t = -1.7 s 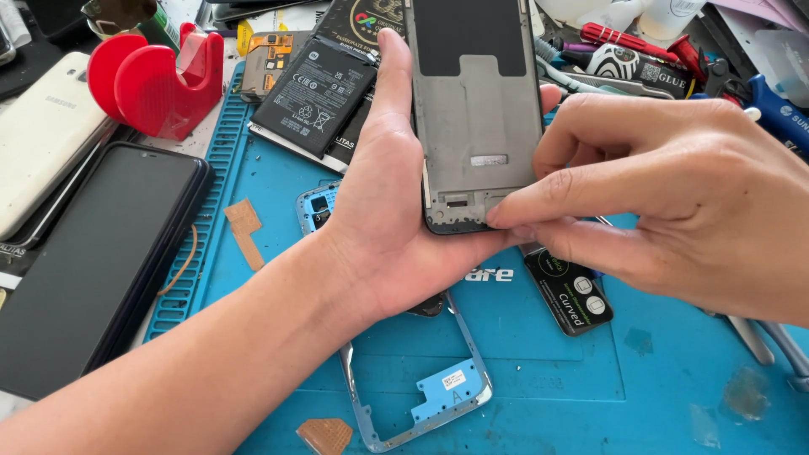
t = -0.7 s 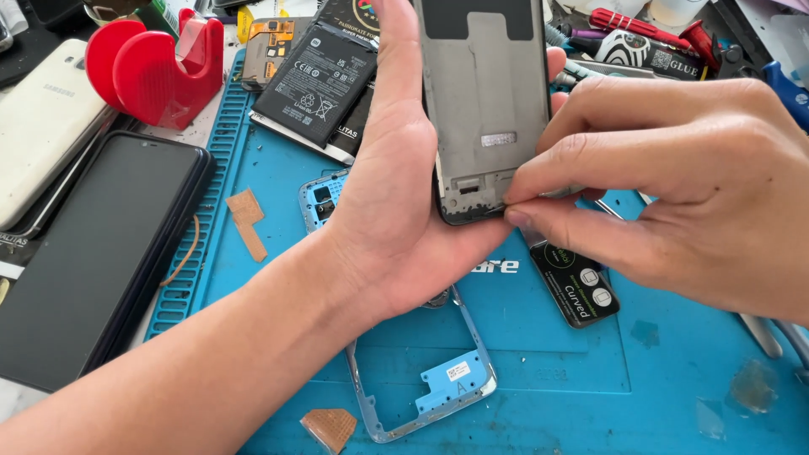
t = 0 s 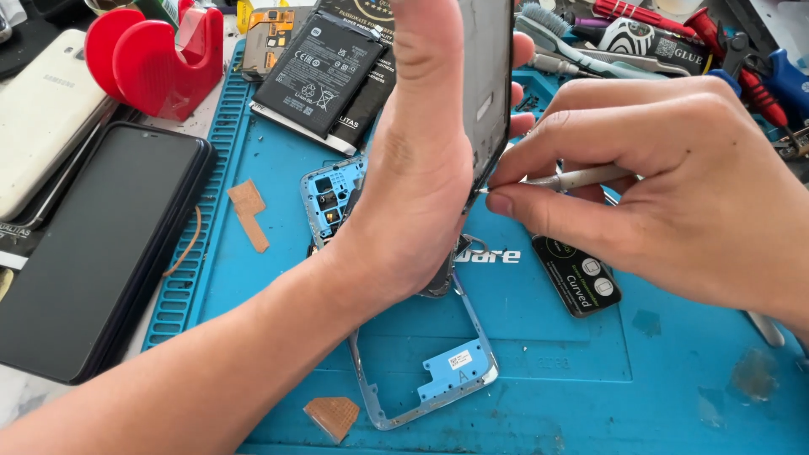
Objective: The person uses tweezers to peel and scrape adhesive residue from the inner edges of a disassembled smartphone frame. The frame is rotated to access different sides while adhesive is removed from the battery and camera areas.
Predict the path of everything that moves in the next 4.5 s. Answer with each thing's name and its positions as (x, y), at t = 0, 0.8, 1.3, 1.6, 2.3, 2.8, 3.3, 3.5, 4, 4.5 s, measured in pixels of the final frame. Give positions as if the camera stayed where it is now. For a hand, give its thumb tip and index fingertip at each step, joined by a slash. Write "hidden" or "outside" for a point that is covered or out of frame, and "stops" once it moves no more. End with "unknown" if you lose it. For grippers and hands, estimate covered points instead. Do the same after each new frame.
grey and black smartphone frame: (485, 70) (458, 63) (451, 60) (458, 63) (463, 68) (467, 68) (469, 70) (468, 67) (456, 75) (485, 93)
metal tweezers: (757, 321) (757, 321) (757, 321) (757, 321) (757, 321) (667, 127) (648, 129) (651, 126) (617, 145) (624, 164)
white-handled craft knife: (600, 174) (593, 184) (636, 113) (668, 98) (727, 198) (727, 198) (727, 198) (727, 198) hidden hidden
left hand: (393, 5)/(533, 25) (344, 8)/(496, 4) outside/(504, 15) outside/(517, 25) outside/(549, 39) outside/(554, 31) outside/(544, 28) outside/(543, 20) outside/(530, 32) outside/(564, 77)
right hand: (490, 201)/(497, 192) (486, 213)/(481, 183) (571, 143)/(562, 122) (607, 138)/(591, 113) (636, 203)/(671, 187) (604, 156)/(593, 136) (582, 179)/(544, 173) (578, 184)/(542, 176) (558, 206)/(518, 193) (552, 198)/(514, 215)

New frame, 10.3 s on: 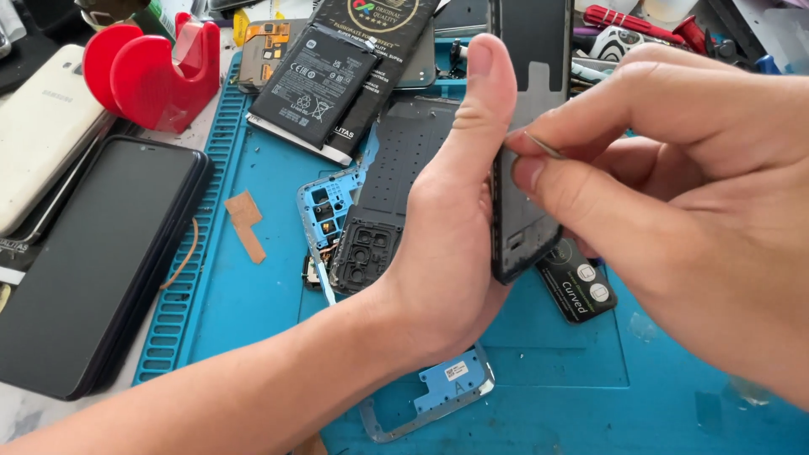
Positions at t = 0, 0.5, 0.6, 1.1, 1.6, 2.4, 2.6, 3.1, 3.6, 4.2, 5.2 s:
grey and black smartphone frame: (531, 114) (510, 104) (506, 104) (499, 98) (486, 88) (438, 54) (444, 54) (453, 49) (465, 63) (447, 82) (437, 101)
metal tweezers: hidden (707, 130) (718, 130) (713, 133) (705, 169) (675, 220) (674, 222) (663, 228) (670, 237) (638, 247) (623, 258)
left hand: (490, 46)/(576, 185) (408, 11)/(614, 91) (403, 16)/(613, 89) (390, 7)/(606, 82) (367, 5)/(584, 66) outside outside/(494, 5) outside (338, 2)/(507, 8) (334, 21)/(496, 33) (317, 50)/(464, 33)

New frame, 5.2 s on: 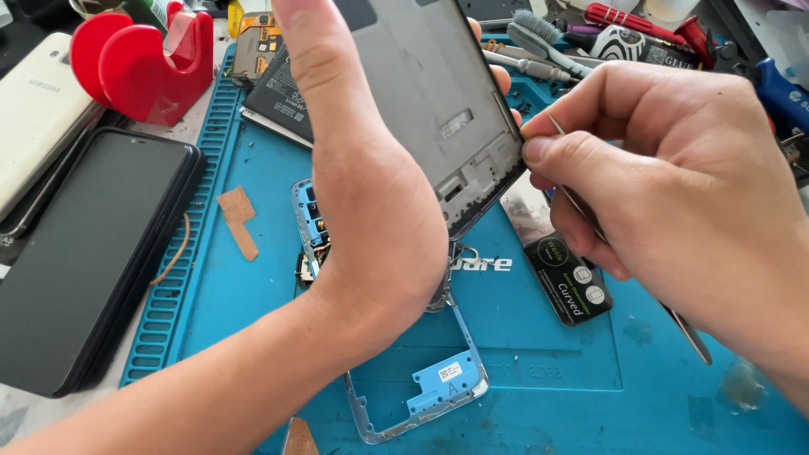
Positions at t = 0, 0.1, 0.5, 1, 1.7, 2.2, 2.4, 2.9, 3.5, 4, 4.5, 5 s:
grey and black smartphone frame: (430, 82) (439, 85) (474, 110) (440, 80) (499, 132) (543, 128) (571, 135) (570, 130) (579, 129) (626, 129) (580, 108) (590, 137)
metal tweezers: (613, 246) (617, 247) (618, 244) (622, 254) (642, 240) (675, 215) (689, 209) (718, 215) (733, 201) (769, 196) (719, 218) (733, 200)
left hand: (306, 24)/(458, 14) (307, 23)/(495, 55) (351, 35)/(534, 88) (324, 50)/outside (404, 29)/(605, 180) (475, 21)/(637, 196) (522, 27)/(675, 217) (599, 64)/(640, 51) (610, 59)/(647, 25) (692, 113)/(710, 94) (630, 69)/(678, 44) (645, 136)/(691, 135)
right hand: (538, 148)/(539, 169) (550, 141)/(550, 162) (554, 138)/(562, 156) (553, 149)/(553, 168) (563, 128)/(575, 152) (580, 92)/(588, 105) (592, 89)/(590, 98) (583, 71)/(568, 96) (646, 59)/(632, 73) (655, 48)/(648, 63) (609, 84)/(631, 105) (643, 48)/(640, 62)

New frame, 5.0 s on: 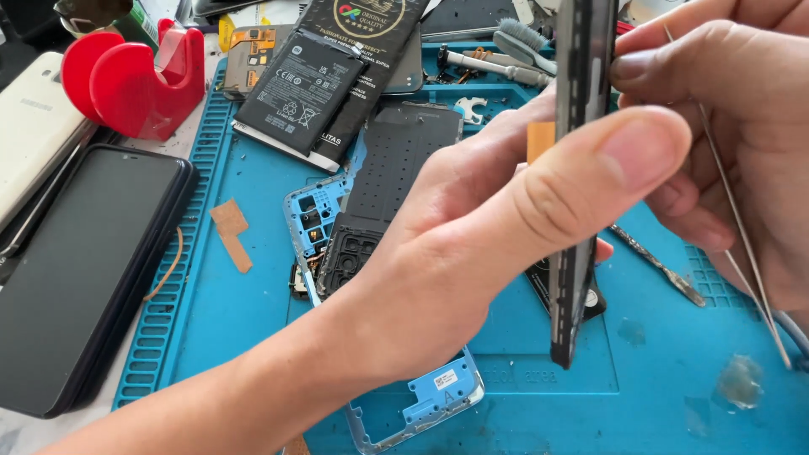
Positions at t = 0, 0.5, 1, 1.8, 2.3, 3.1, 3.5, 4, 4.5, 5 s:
grey and black smartphone frame: (582, 145) (661, 181) (562, 174) (499, 117) (520, 134) (474, 126) (461, 128) (457, 126) (457, 140) (466, 154)
metal tweezers: (727, 202) outside (736, 133) (792, 95) (767, 146) (672, 75) (621, 126) (614, 133) (592, 164) (590, 155)
left hand: (634, 145)/(682, 140) (709, 204)/(724, 241) (538, 23)/(652, 199) outside/(667, 114) outside/(662, 137) (429, 0)/(578, 119) (442, 14)/(556, 111) (445, 7)/(558, 99) (459, 20)/(542, 155) (469, 42)/(539, 151)
right hand: (632, 54)/(630, 68) outside (673, 31)/(661, 27) outside/(724, 13) outside/(694, 48) (616, 107)/(594, 84) (583, 144)/(571, 133) (584, 148)/(571, 134) (557, 163)/(549, 174) (532, 189)/(525, 210)

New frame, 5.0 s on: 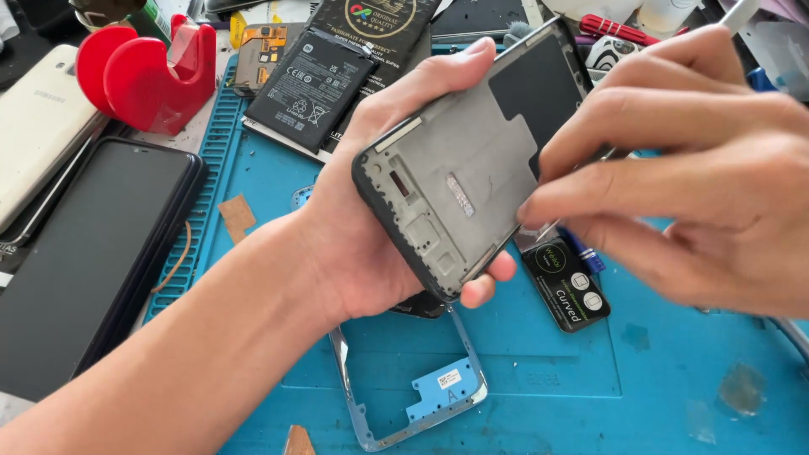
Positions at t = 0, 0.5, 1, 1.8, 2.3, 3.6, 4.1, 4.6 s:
grey and black smartphone frame: (478, 162) (475, 155) (460, 121) (528, 106) (541, 113) (522, 200) stops
metal tweezers: (600, 164) (609, 162) (635, 149) (666, 132) (673, 108) (543, 149) (525, 160) (532, 160)
left hand: (484, 52)/(550, 160) (478, 31)/(558, 155) outside/(522, 123) (446, 43)/(470, 36) (460, 90)/(465, 62) (506, 93)/(567, 170) (508, 100)/(583, 178) (508, 93)/(591, 183)
right hand: (542, 197)/(534, 217) (521, 208)/(521, 245) (609, 87)/(559, 64) (601, 82)/(583, 99) (616, 67)/(600, 76) (548, 130)/(507, 145) (542, 144)/(488, 158) (556, 144)/(491, 155)

